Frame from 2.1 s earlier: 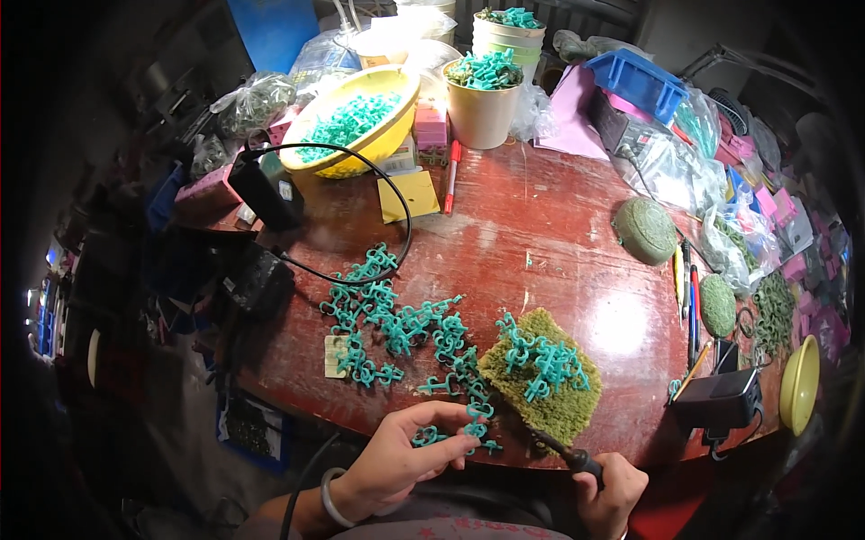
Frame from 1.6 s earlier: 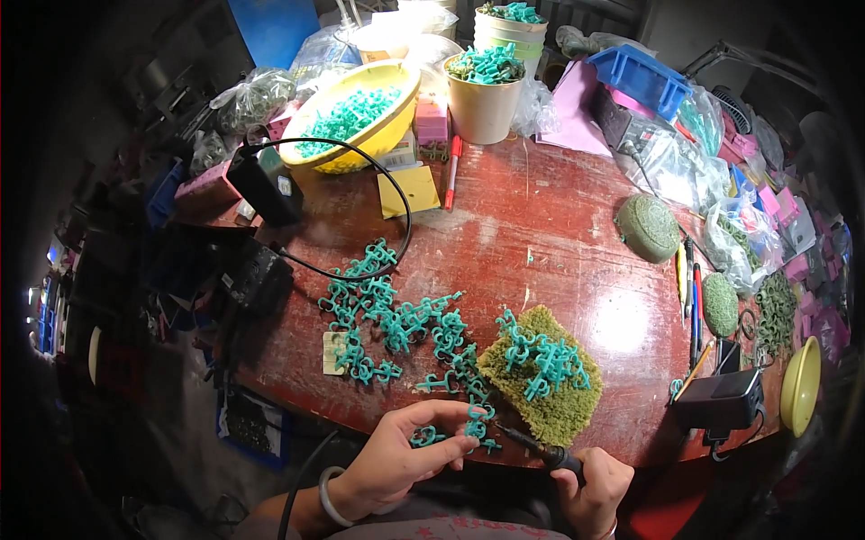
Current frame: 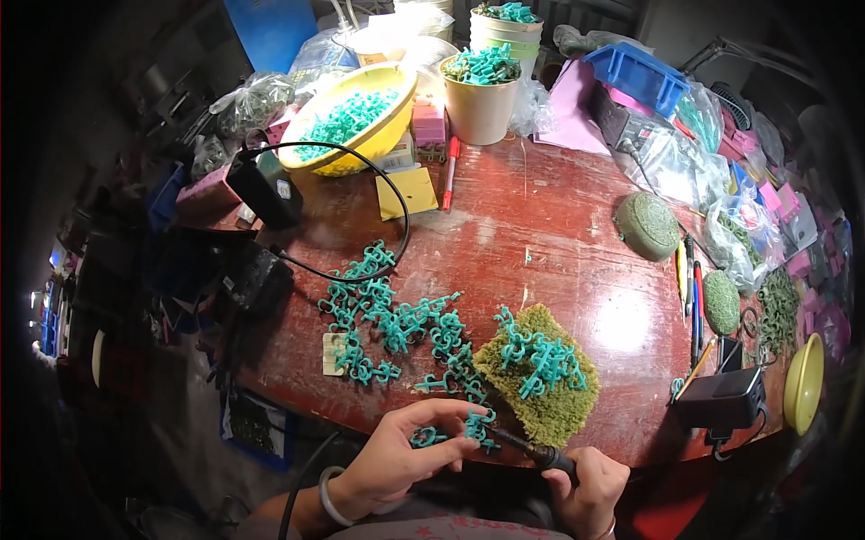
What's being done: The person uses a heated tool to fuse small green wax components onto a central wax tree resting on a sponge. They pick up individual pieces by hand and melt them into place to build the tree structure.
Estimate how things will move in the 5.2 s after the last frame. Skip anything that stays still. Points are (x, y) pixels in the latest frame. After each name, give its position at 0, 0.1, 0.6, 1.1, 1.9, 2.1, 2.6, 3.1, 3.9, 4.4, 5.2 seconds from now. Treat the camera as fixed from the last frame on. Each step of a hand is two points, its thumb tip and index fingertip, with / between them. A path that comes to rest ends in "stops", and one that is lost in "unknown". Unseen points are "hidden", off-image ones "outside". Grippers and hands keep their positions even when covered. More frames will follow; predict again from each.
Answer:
black soldering iron: (547, 458) (550, 457) (599, 463) (601, 455) (596, 451) (592, 461) (586, 461) (593, 456) stops
bunch of green wax pieces: (426, 436) (429, 435) (429, 437) (430, 434) (429, 436) (431, 436) (429, 434) (428, 435) hidden hidden (378, 379)
left hand: (475, 446)/(482, 412) (477, 445)/(484, 411) (476, 445)/(483, 411) (474, 443)/(479, 405) (473, 446)/(479, 403) (475, 447)/(481, 404) (475, 445)/(478, 403) (471, 441)/(475, 405) (435, 365)/(437, 356) (464, 329)/(469, 321) (410, 363)/(408, 359)
right hand: (545, 467)/(568, 464) (548, 467)/(570, 464) (596, 473)/(608, 469) (596, 461)/(614, 461) (596, 462)/(614, 461) (592, 469)/(608, 468) (584, 472)/(601, 467) (590, 465)/(608, 465) stops

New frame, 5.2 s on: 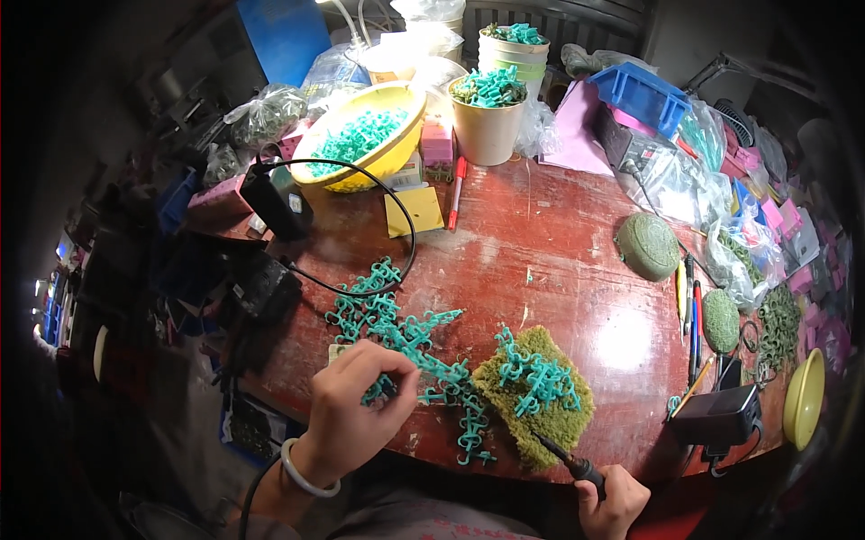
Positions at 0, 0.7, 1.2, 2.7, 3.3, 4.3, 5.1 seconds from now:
black soldering iron: (581, 468) (580, 467) (579, 469) (593, 455) (549, 423) (592, 483) (547, 471)
small green wax piece: hidden (427, 377) (443, 396) (449, 405) (507, 435) (475, 424) (470, 437)
bunch of green wax pieces: (377, 390) (384, 392) (399, 436) (409, 415) (457, 441) (427, 436) (421, 448)
left hand: (409, 376)/(407, 372) (420, 392)/(412, 367) (428, 414)/(444, 378) (441, 418)/(448, 392) (496, 453)/(506, 416) (463, 446)/(472, 414) (458, 454)/(469, 425)
right hand: (580, 479)/(599, 473) (579, 478)/(598, 475) (579, 479)/(597, 477) (566, 469)/(588, 469) (527, 450)/(550, 444) (591, 493)/(611, 490) (542, 482)/(567, 476)

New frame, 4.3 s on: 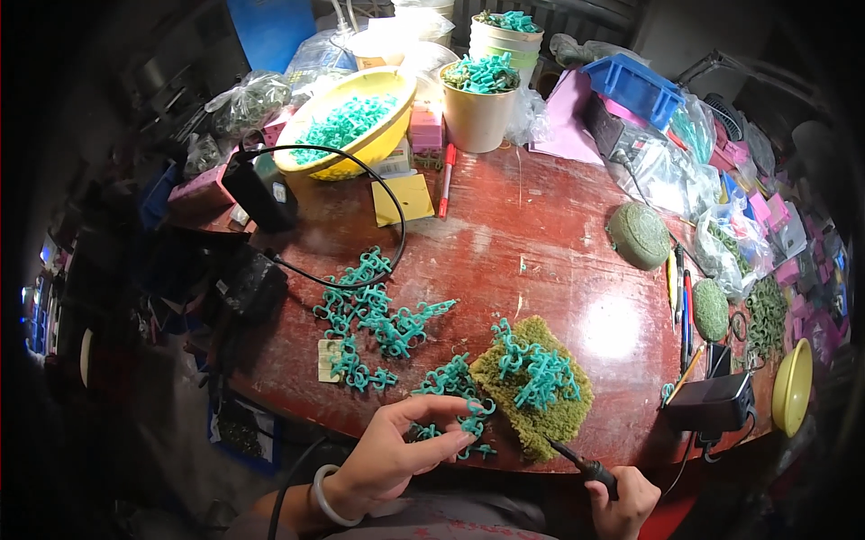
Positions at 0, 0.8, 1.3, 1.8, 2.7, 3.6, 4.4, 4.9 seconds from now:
black soldering iron: (592, 471) (548, 461) (544, 461) (542, 463) (591, 463) (548, 467) (587, 463) (565, 385)
bunch of green wax pieces: (426, 432) (421, 444) (420, 445) (423, 445) (420, 443) (421, 443) (421, 440) (449, 457)
left hand: (464, 440)/(471, 408) (459, 449)/(467, 419) (457, 450)/(466, 419) (461, 451)/(470, 420) (461, 451)/(467, 411) (458, 451)/(465, 408) (457, 447)/(462, 403) (474, 438)/(467, 430)
right hand: (592, 482)/(610, 478) (543, 473)/(567, 465) (542, 473)/(566, 467) (539, 472)/(562, 469) (589, 475)/(607, 475) (544, 477)/(570, 473) (588, 471)/(605, 468) (542, 414)/(571, 408)

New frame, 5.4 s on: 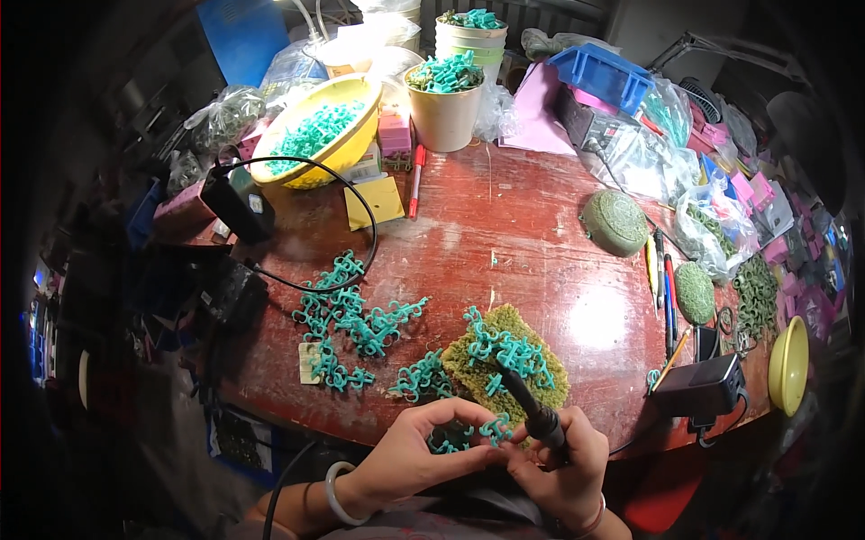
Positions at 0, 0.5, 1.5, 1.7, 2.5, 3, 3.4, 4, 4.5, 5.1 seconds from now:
black soldering iron: (541, 420) (541, 439) (533, 453) (531, 451) (564, 460) (534, 456) (527, 453) (564, 455) (563, 446) (561, 453)
small green wax piece: (496, 429) (460, 434) (453, 423) (452, 423) (454, 424) (453, 423) (456, 424) (458, 424) (456, 416) (453, 414)
bunch of green wax pieces: (447, 443) (423, 450) (413, 433) stops
left hand: (488, 454)/(490, 424) (467, 460)/(465, 437) (453, 443)/(463, 412) (451, 446)/(462, 412) (452, 444)/(462, 415) (454, 444)/(463, 413) (455, 446)/(465, 412) (457, 445)/(466, 413) (453, 444)/(460, 406) (456, 439)/(456, 398)
right hand: (505, 446)/(534, 435) (513, 468)/(541, 454) (530, 468)/(553, 458) (528, 465)/(551, 455) (556, 468)/(571, 465) (532, 466)/(554, 459) (525, 464)/(549, 461) (555, 465)/(571, 460) (557, 456)/(582, 450) (558, 464)/(581, 455)

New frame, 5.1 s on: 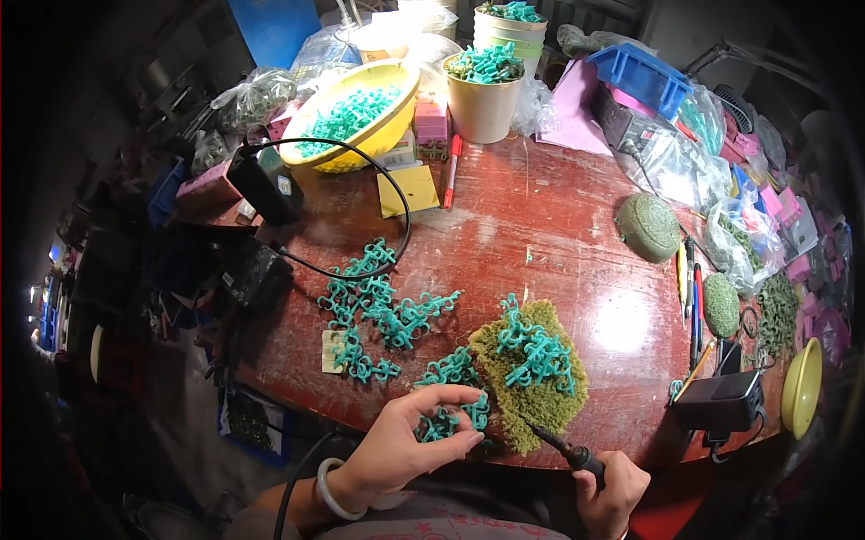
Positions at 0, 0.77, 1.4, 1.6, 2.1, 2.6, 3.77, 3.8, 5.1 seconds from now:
bunch of green wax pieces: (438, 425) (436, 425) (303, 98) hidden hidden hidden hidden hidden hidden
left hand: (476, 438)/(479, 396) (472, 436)/(478, 392) (262, 60)/(293, 88) (265, 74)/(298, 93) (360, 253)/(363, 223) (375, 267)/(376, 243) (443, 308)/(438, 302) (449, 308)/(442, 303) (408, 376)/(433, 367)

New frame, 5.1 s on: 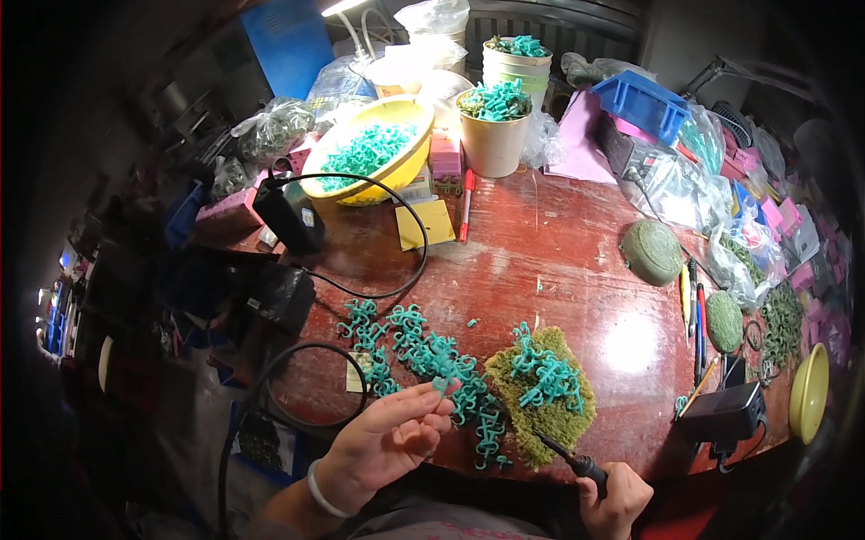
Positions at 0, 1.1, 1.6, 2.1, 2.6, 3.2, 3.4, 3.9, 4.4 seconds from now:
black soldering iron: (582, 464) (583, 465) (591, 470) (560, 471) (555, 471) (557, 472) (554, 472) (571, 478) (592, 466)
small green wax piece: (442, 382) (451, 389) (482, 435) (487, 438) (486, 438) (489, 440) (488, 440) (489, 440) hidden
left hand: (428, 397)/(450, 390) (440, 411)/(440, 348) (475, 454)/(486, 420) (479, 458)/(492, 424) (480, 459)/(492, 425) (482, 461)/(498, 424) (482, 461)/(498, 424) (482, 461)/(496, 425) (434, 413)/(427, 409)
right hand: (581, 476)/(601, 474) (581, 475)/(603, 471) (588, 479)/(608, 475) (557, 483)/(580, 478) (553, 482)/(578, 478) (555, 482)/(578, 478) (551, 483)/(575, 478) (560, 487)/(580, 480) (590, 475)/(608, 471)

